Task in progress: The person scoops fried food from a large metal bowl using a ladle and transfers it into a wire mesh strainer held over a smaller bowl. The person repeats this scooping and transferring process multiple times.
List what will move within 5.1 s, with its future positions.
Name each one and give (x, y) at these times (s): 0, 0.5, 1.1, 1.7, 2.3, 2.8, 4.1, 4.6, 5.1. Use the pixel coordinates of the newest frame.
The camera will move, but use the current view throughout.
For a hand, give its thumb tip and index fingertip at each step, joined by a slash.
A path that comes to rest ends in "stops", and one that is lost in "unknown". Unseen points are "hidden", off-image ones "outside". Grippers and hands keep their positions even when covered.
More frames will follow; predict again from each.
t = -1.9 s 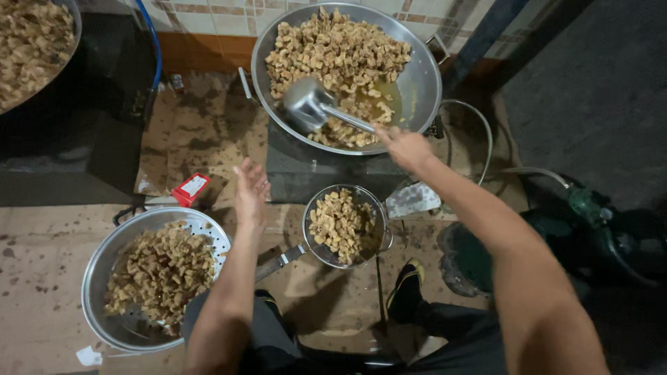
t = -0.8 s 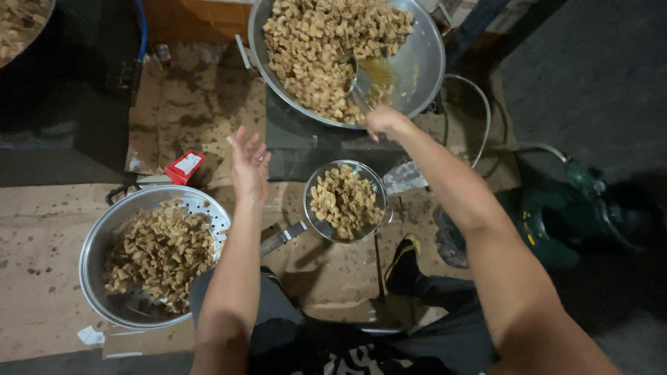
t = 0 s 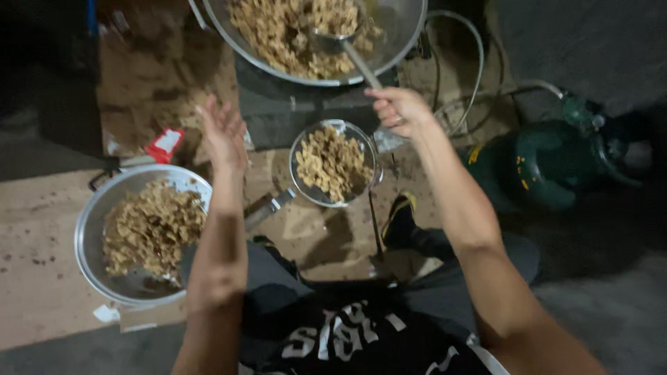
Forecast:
long-handled steel ladle: (344, 44) (372, 171) (368, 178) (370, 165) (356, 179) (357, 178) (377, 163) (303, 42) (257, 44)
left hand: (197, 108)/(210, 93) (227, 154)/(236, 137) (233, 146)/(239, 132) (240, 142)/(246, 128) (229, 150)/(237, 134) (237, 143)/(244, 129) (231, 139)/(241, 125) (203, 123)/(218, 110) (185, 118)/(201, 106)
right hand: (375, 90)/(367, 92) (415, 233)/(404, 225) (394, 230)/(396, 230) (395, 224)/(400, 219) (389, 243)/(393, 222) (391, 238)/(393, 218) (422, 224)/(406, 219) (319, 60)/(302, 25) (342, 62)/(312, 44)

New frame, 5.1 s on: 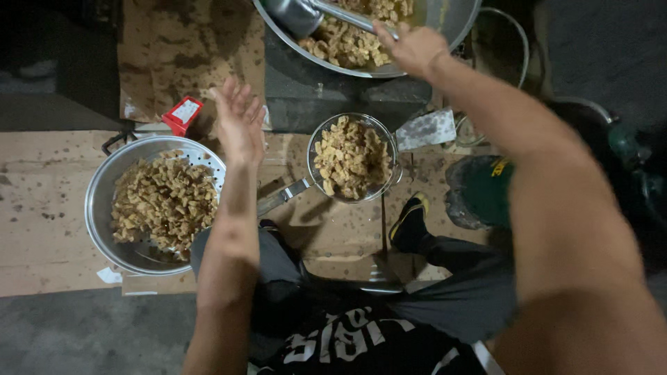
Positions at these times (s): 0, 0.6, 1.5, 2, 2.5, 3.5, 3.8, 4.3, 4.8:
long-handled steel ladle: (307, 8) (466, 6) (333, 35) (356, 26) (429, 100) (415, 165) (403, 157) (394, 166) (403, 169)
left hand: (211, 92)/(230, 79) (224, 80)/(241, 67) (197, 91)/(220, 74) (211, 81)/(233, 65) (229, 94)/(247, 75) (247, 104)/(262, 87) (248, 101)/(262, 86) (244, 107)/(259, 89) (250, 105)/(266, 89)
right hand: (410, 44)/(377, 16) (457, 40)/(466, 28) (326, 69)/(334, 83) (379, 58)/(369, 66) (472, 174)/(454, 170) (429, 235)/(433, 231) (421, 236)/(428, 213) (413, 249)/(422, 223) (422, 263)/(433, 236)

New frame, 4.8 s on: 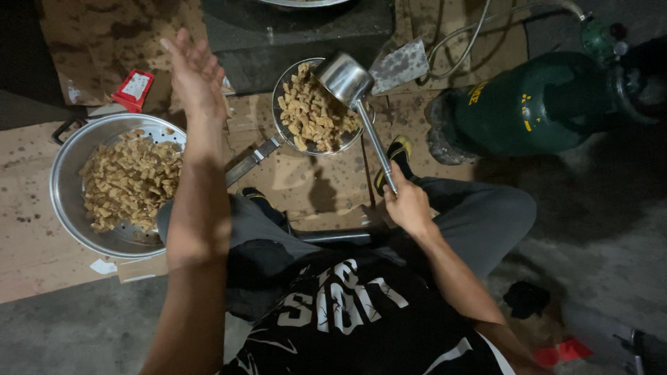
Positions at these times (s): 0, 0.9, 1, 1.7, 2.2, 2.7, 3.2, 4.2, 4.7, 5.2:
long-handled steel ladle: (354, 94) (358, 85) (360, 85) (382, 11) outside outside outside outside outside outside
left hand: (155, 32)/(180, 17) (158, 28)/(181, 16) (158, 29)/(180, 16) (152, 31)/(179, 18) outside outside outside outside outside outside/(248, 6)
right hand: (388, 189)/(395, 160) (396, 177)/(401, 146) (397, 175)/(403, 145) (435, 110)/(429, 110) outside outside outside outside outside outside/(389, 5)

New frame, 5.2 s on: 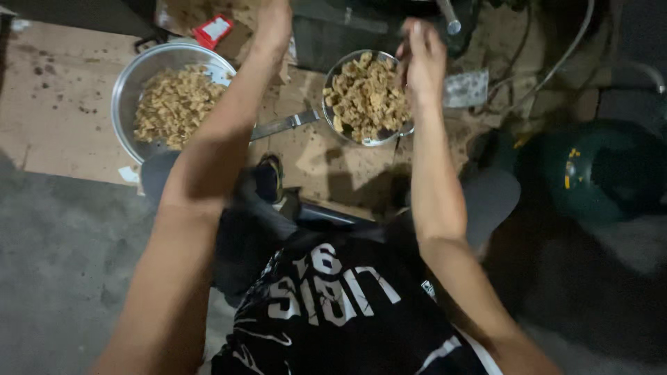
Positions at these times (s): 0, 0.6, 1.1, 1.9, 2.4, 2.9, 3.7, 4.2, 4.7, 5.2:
wire mesh strainer with handle: (368, 98) (393, 123) (396, 138) (393, 118) (399, 116) (394, 116) (393, 119) (390, 116) (391, 117) (382, 123)
left hand: outside (302, 172)/(285, 143) (288, 189)/(277, 179) (286, 191)/(275, 182) (286, 191)/(274, 182) (282, 189)/(270, 182) (284, 190)/(270, 183) (280, 194)/(267, 186) (278, 194)/(264, 187) (272, 198)/(260, 190)
right hand: (418, 23)/(404, 26) (334, 130)/(316, 152) (304, 138)/(293, 149) (298, 141)/(292, 150) (299, 141)/(294, 149) (295, 141)/(290, 150) (291, 147)/(287, 155) (286, 146)/(284, 154) (285, 147)/(282, 156) (279, 149)/(275, 159)

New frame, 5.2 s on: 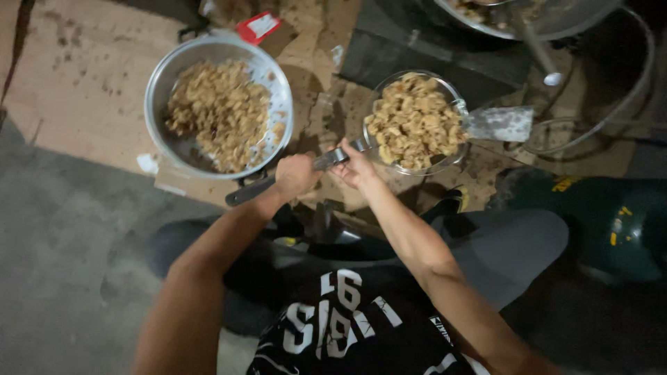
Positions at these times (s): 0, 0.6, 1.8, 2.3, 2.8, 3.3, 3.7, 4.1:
long-handled steel ladle: (519, 21) (519, 21) (519, 21) (519, 21) outside (590, 36) (527, 106) (483, 126)
wire mesh strainer with handle: (415, 123) (364, 105) (296, 90) (429, 110) (439, 104) (438, 117) (454, 126) (439, 114)
left hand: (321, 174)/(310, 165) (262, 174)/(252, 161) (177, 176)/(176, 168) (319, 133)/(306, 126) (329, 119)/(328, 106) (315, 123)/(312, 121) (360, 54)/(356, 57) (344, 118)/(341, 96)
right hand: (340, 131)/(334, 139) (272, 130)/(264, 137) (191, 135)/(183, 146) (456, 120)/(460, 114) (528, 11)/(526, 25) (565, 70)/(548, 72) (519, 201)/(499, 192) (456, 199)/(458, 202)

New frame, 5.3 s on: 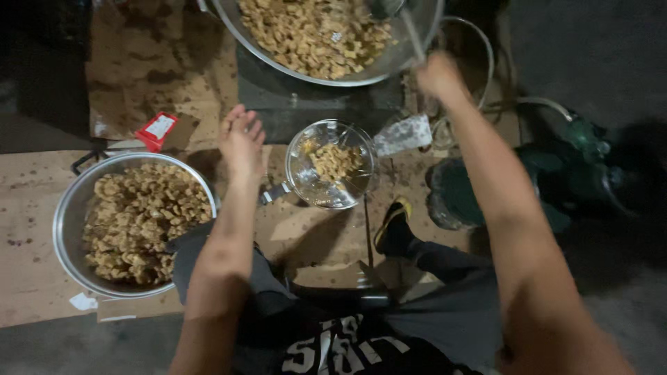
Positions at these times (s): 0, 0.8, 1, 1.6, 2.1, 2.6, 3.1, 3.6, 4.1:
long-handled steel ladle: (400, 11) (335, 37) (321, 34) (358, 50) (382, 175) (376, 168) (359, 173) (397, 165) hidden
left hand: (242, 112)/(241, 105) (199, 106)/(194, 100) (191, 105)/(185, 97) (197, 104)/(191, 96) (217, 126)/(209, 118) (207, 128)/(199, 119) (211, 131)/(205, 121) (211, 137)/(207, 129) (196, 121)/(193, 113)
right hand: (410, 59)/(417, 68) (354, 96)/(351, 90) (333, 75)/(335, 80) (379, 96)/(373, 100) (414, 240)/(405, 229) (395, 235)/(398, 230) (393, 248)/(396, 222) (444, 250)/(432, 241) (341, 41)/(329, 17)

